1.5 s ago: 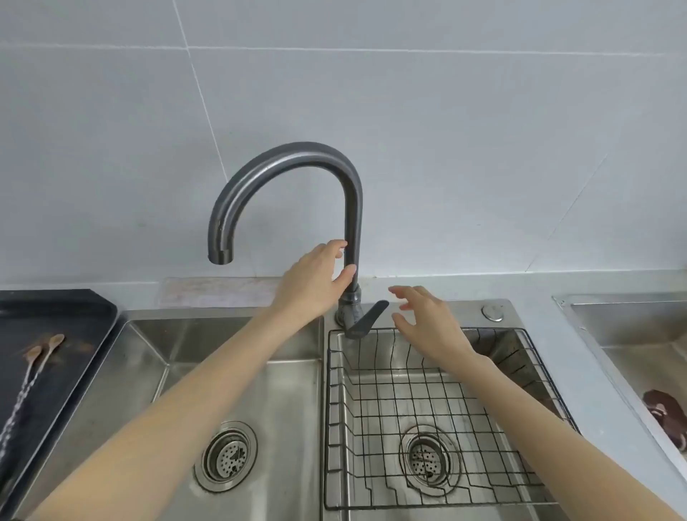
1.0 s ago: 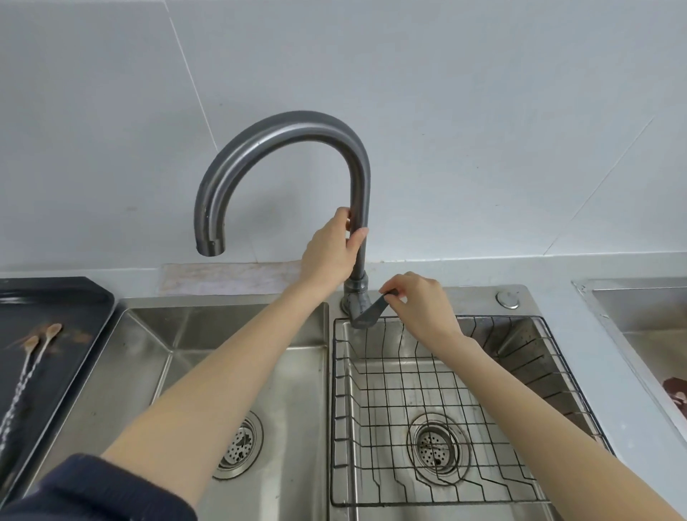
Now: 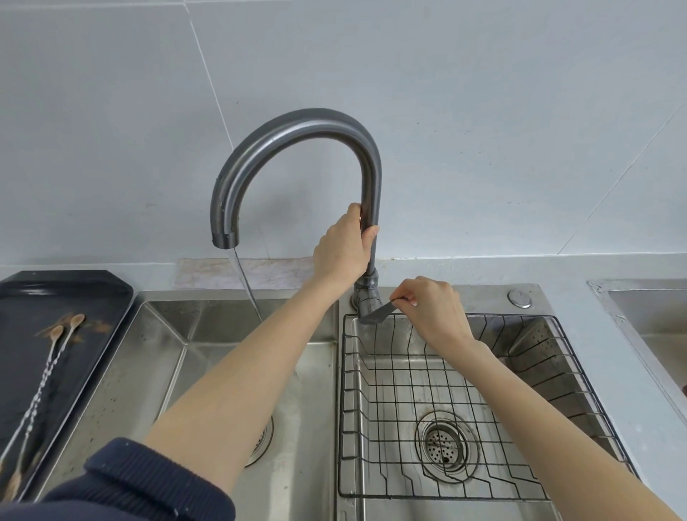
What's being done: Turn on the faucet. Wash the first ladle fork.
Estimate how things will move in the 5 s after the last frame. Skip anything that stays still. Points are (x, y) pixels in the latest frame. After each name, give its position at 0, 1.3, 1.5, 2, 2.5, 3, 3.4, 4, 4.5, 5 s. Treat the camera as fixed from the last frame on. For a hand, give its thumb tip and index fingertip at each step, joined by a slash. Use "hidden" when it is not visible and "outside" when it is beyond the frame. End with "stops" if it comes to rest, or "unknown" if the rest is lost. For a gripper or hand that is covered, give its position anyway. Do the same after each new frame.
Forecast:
twisted metal ladle fork: (42, 388) (42, 388) (42, 388) (42, 388) (42, 388) (42, 388) (42, 397) (111, 380) (194, 383) (236, 372)
left hand: (374, 221)/(357, 215) (289, 388)/(274, 333) (229, 408)/(216, 351) (61, 430)/(61, 384) outside (18, 436)/(23, 434) (5, 433)/(2, 434) (53, 439)/(35, 453) (137, 453)/(132, 465) (182, 430)/(194, 424)
right hand: (399, 296)/(391, 297) (325, 395)/(322, 344) (278, 415)/(284, 362) (139, 434)/(163, 385) (45, 420)/(69, 392) (20, 422)/(33, 416) (8, 419)/(16, 420) (77, 391)/(91, 382) (170, 385)/(166, 380) (233, 354)/(228, 349)

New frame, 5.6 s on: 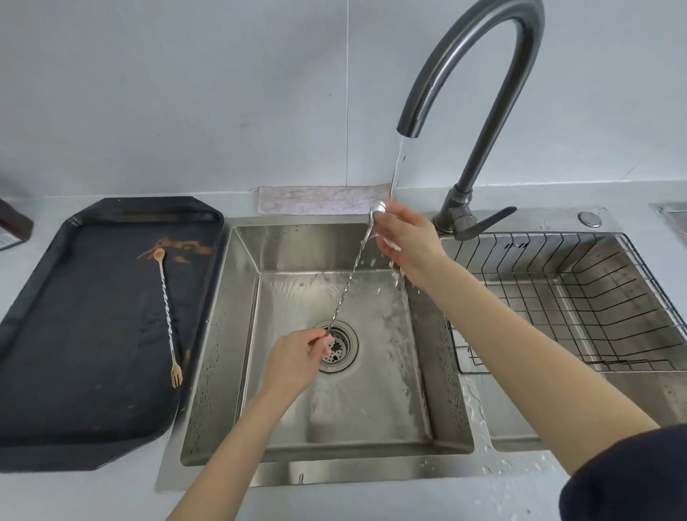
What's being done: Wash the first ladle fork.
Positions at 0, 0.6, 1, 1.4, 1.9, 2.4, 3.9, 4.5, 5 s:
twisted metal ladle fork: (350, 279) (378, 262) (470, 224) (472, 234) (437, 240) (438, 247) (357, 234) (359, 294) (347, 320)
left hand: (327, 331)/(335, 339) (359, 296)/(367, 300) (406, 245)/(407, 242) (398, 213)/(408, 208) (395, 198)/(402, 194) (403, 205)/(411, 201) (334, 251)/(338, 260) (329, 274)/(328, 276) (348, 321)/(348, 314)
right hand: (370, 220)/(374, 217) (398, 207)/(389, 204) (516, 201)/(504, 202) (517, 242)/(514, 243) (469, 263)/(464, 261) (462, 274)/(458, 264) (393, 190)/(370, 201) (389, 304)/(378, 302) (366, 363)/(361, 361)

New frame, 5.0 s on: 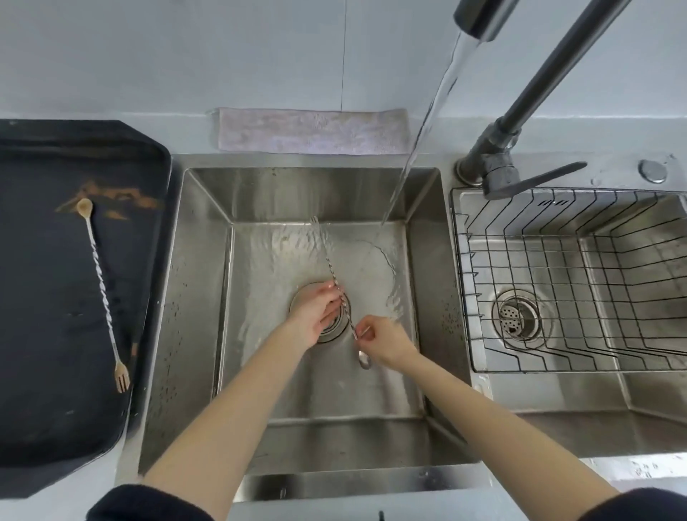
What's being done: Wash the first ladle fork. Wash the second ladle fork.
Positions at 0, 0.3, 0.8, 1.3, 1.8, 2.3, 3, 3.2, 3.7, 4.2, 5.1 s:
twisted metal ladle fork: (339, 292) (338, 304) (337, 307) (333, 317) stops
twisted metal ladle fork: (104, 293) (104, 293) (104, 293) (104, 293) (104, 293) (104, 293) (103, 298) (106, 299) (124, 273) (255, 291) (363, 287)
left hand: (341, 293)/(340, 282) (339, 311)/(341, 302) (335, 315)/(339, 310) (323, 317)/(323, 308) (287, 314)/(294, 303) (142, 279)/(158, 274) (114, 289)/(108, 306) (116, 290)/(108, 313) (132, 275)/(132, 287) (259, 265)/(268, 276) (379, 259)/(386, 260)
right hand: (360, 342)/(354, 336) (348, 354)/(345, 350) (350, 352)/(344, 346) (349, 339)/(343, 330) (330, 328)/(331, 302) (208, 315)/(206, 302) (99, 335)/(132, 322) (106, 335)/(130, 323) (137, 330)/(139, 334) (271, 357)/(270, 374) (383, 217)/(378, 202)

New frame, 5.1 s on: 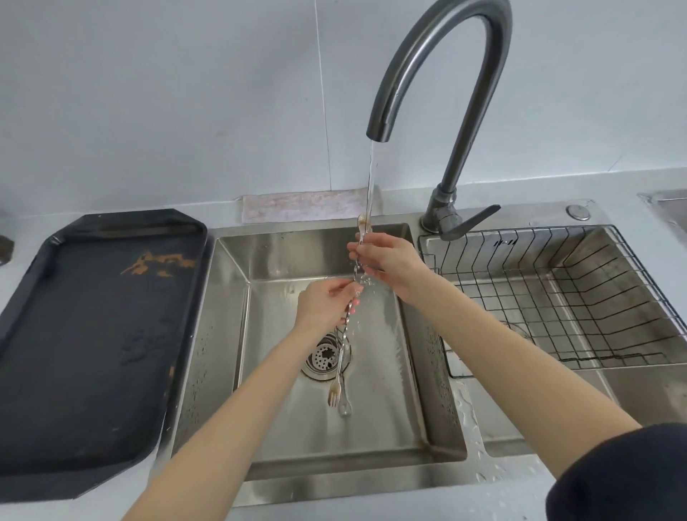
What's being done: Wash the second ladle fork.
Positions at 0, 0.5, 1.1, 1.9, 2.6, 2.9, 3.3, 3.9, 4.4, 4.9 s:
twisted metal ladle fork: (349, 307) (350, 311) (352, 293) (372, 272) (345, 246) (336, 248) (337, 261) (367, 273) (381, 267) (373, 262)
left hand: (359, 284)/(365, 285) (363, 289)/(366, 291) (357, 274)/(368, 278) (381, 242)/(391, 245) (320, 226)/(329, 222) (303, 251)/(312, 249) (324, 281)/(333, 289) (381, 207)/(380, 205) (381, 210)/(384, 200) (370, 198)/(382, 191)
right hand: (357, 252)/(352, 242) (370, 233)/(367, 226) (362, 226)/(360, 210) (368, 205)/(374, 190) (398, 247)/(378, 271) (389, 232)/(378, 232) (364, 220)/(361, 218) (366, 225)/(364, 232) (371, 241)/(364, 242) (369, 233)/(355, 239)

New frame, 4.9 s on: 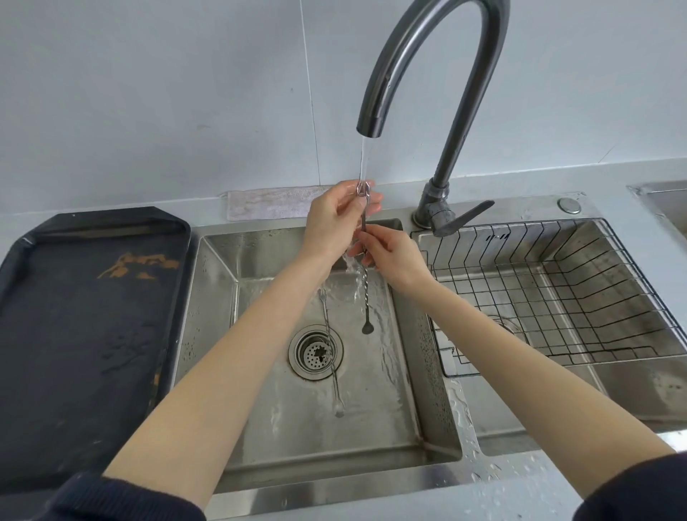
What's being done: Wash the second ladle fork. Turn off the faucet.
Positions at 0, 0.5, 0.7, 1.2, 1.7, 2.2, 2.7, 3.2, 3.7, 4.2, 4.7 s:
twisted metal ladle fork: (365, 261) (362, 240) (353, 226) (314, 255) (301, 313) (306, 349) (306, 350) (305, 356) stops
left hand: (362, 196)/(374, 188) (356, 179)/(362, 172) (328, 162)/(336, 150) (275, 206)/(274, 208) (298, 305)/(298, 291) (302, 343)/(305, 336) (301, 345)/(306, 340) (300, 343)/(301, 336) (313, 319)/(313, 300) (395, 259)/(389, 242) (461, 176)/(442, 162)
right hand: (361, 232)/(346, 238) (350, 210)/(344, 214) (351, 235)/(347, 230) (346, 293)/(342, 300) (318, 349)/(314, 349) (318, 377)/(309, 379) (316, 376)/(307, 389) (325, 355)/(321, 348) (377, 320)/(368, 298) (464, 269)/(444, 254) (502, 215)/(489, 199)

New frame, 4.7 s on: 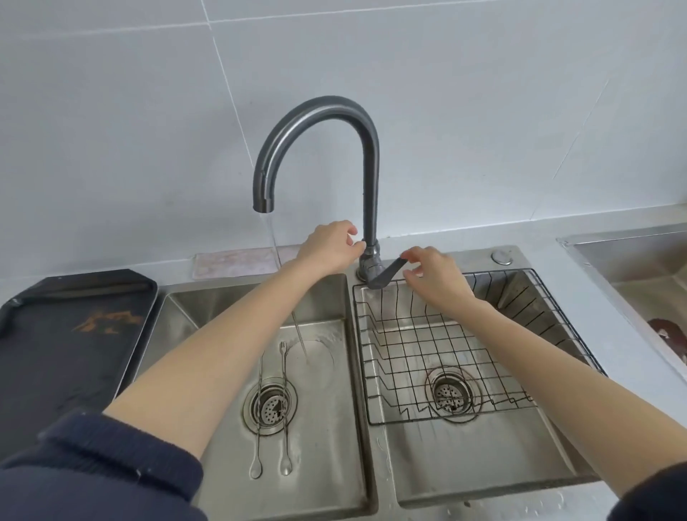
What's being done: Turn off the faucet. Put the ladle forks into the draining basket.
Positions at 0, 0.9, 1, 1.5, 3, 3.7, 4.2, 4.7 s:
twisted metal ladle fork: (286, 406) (286, 406) (286, 406) (286, 406) (286, 406) (286, 402) (283, 400) (278, 380)
twisted metal ladle fork: (260, 409) (260, 409) (260, 409) (260, 409) (260, 409) (260, 403) (257, 404) (249, 387)
left hand: (363, 237)/(354, 226) (374, 198)/(362, 197) (374, 198)/(361, 197) (372, 216)/(362, 194) (237, 380)/(240, 377) (259, 402)/(256, 411) (256, 403)/(258, 409) (243, 389)/(251, 393)
right hand: (407, 268)/(400, 255) (399, 248)/(396, 247) (399, 247)/(395, 246) (389, 249)/(380, 239) (290, 378)/(289, 381) (284, 400)/(291, 404) (284, 399)/(288, 403) (281, 381)/(282, 383)

